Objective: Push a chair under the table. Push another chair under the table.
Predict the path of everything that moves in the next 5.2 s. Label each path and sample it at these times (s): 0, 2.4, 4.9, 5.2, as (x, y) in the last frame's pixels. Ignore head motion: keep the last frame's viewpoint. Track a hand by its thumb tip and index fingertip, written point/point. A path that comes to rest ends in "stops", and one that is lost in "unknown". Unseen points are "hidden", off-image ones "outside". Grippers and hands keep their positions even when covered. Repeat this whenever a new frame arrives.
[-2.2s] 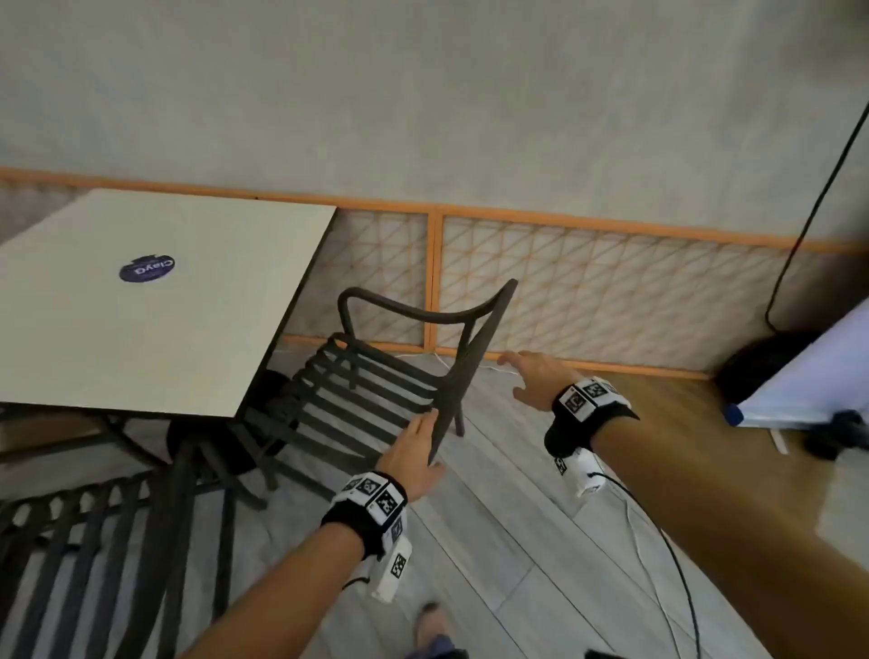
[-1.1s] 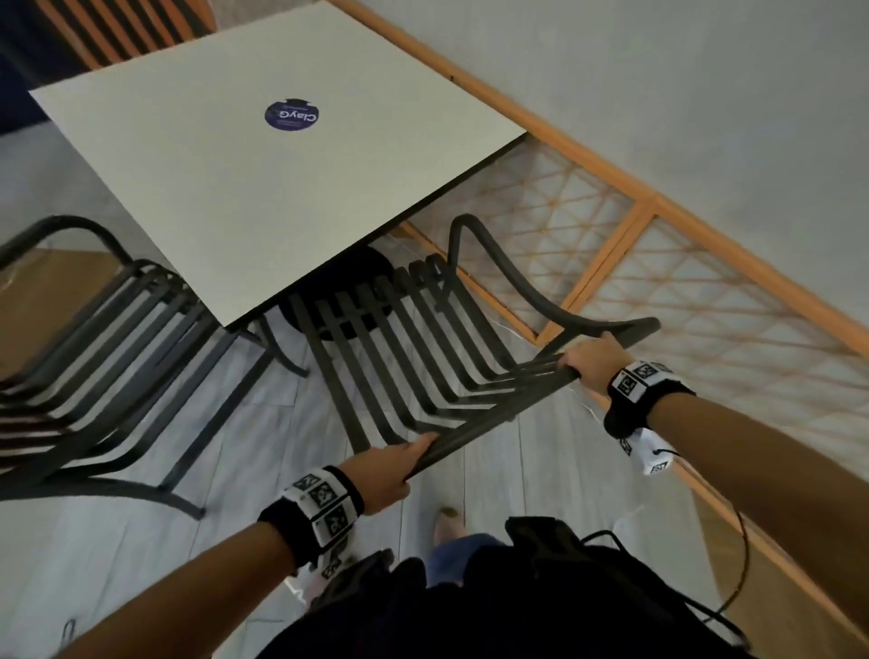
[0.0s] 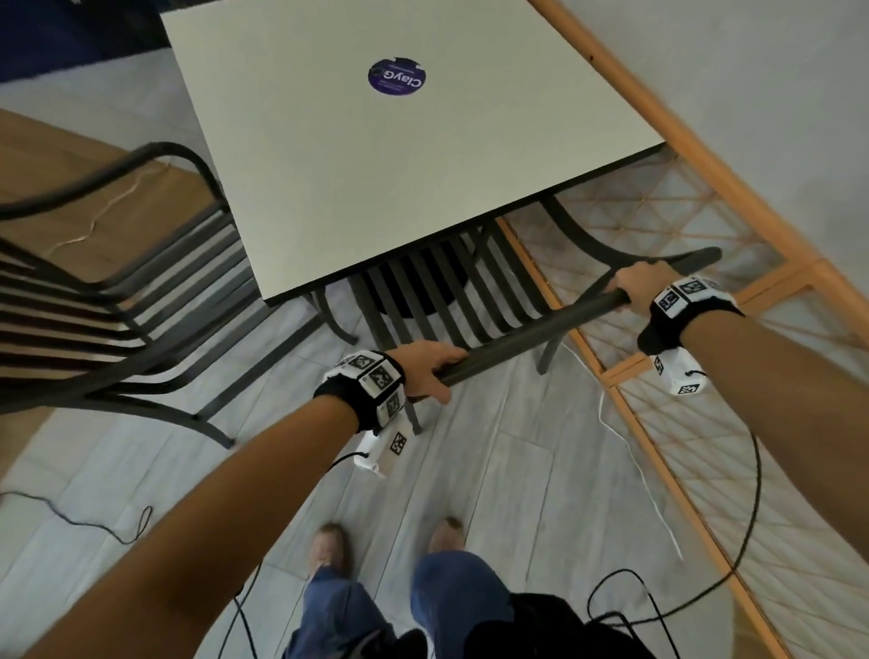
dark slatted metal armchair: (486, 296) (496, 312) stops
dark slatted metal armchair: (122, 310) (7, 257) outside outside
left hand: (450, 396)/(468, 361) outside unknown
right hand: (620, 302)/(614, 302) outside unknown

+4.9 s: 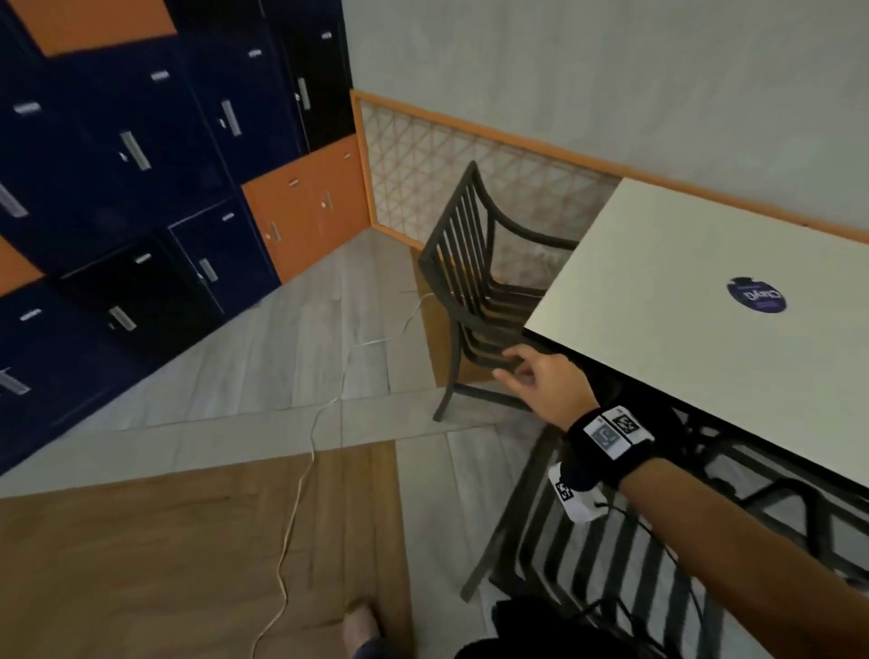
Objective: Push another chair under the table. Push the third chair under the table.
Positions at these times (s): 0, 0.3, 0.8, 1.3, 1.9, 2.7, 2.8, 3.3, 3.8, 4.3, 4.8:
dark slatted metal armchair: (492, 292) (492, 292) hidden hidden (497, 249) (517, 235) (522, 236) (531, 231) (521, 259) (521, 255) (526, 246)

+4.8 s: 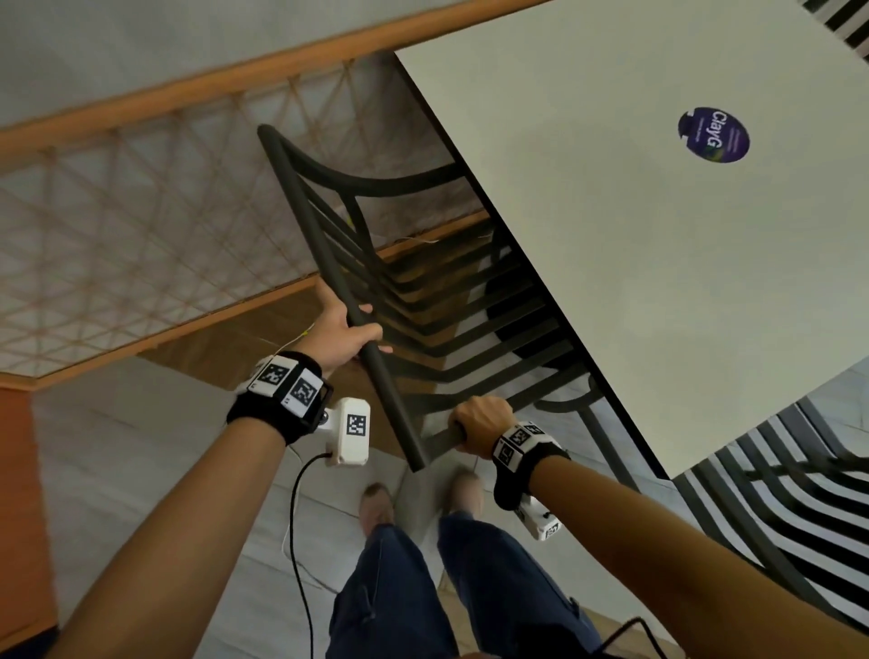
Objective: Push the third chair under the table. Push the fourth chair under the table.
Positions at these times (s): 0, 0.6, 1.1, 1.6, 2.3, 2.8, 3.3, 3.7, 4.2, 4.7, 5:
dark slatted metal armchair: (794, 503) (794, 503) (794, 503) (794, 503) (794, 503) (863, 512) (857, 521) outside outside stops
dark slatted metal armchair: (414, 299) (433, 325) (445, 330) stops
left hand: (378, 334)/(341, 268) (404, 383)/(377, 336) (575, 574)/(538, 531) (838, 625)/(833, 616) (813, 547)/(808, 560) (768, 549)/(723, 516) (716, 559)/(676, 523) (746, 562)/(699, 526) outside/(827, 496) outside outside
right hand: (456, 439)/(461, 431) (535, 481)/(506, 443) (781, 658)/(754, 622) outside outside outside outside outside outside outside outside

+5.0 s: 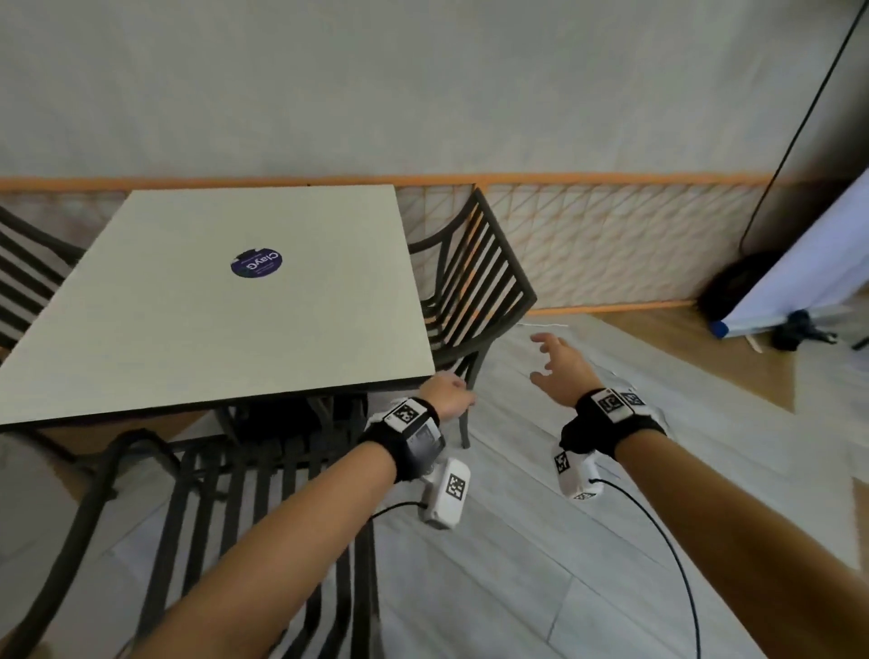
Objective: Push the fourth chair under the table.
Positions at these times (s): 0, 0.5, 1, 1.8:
dark slatted metal armchair: (466, 296) (466, 296) (465, 281) (468, 277)
left hand: (472, 400)/(467, 396) (487, 356)/(475, 346) (484, 346)/(477, 342) (501, 343)/(498, 338)
right hand: (530, 377)/(532, 342) (537, 280)/(539, 253) (507, 266)/(508, 245) (517, 262)/(522, 244)

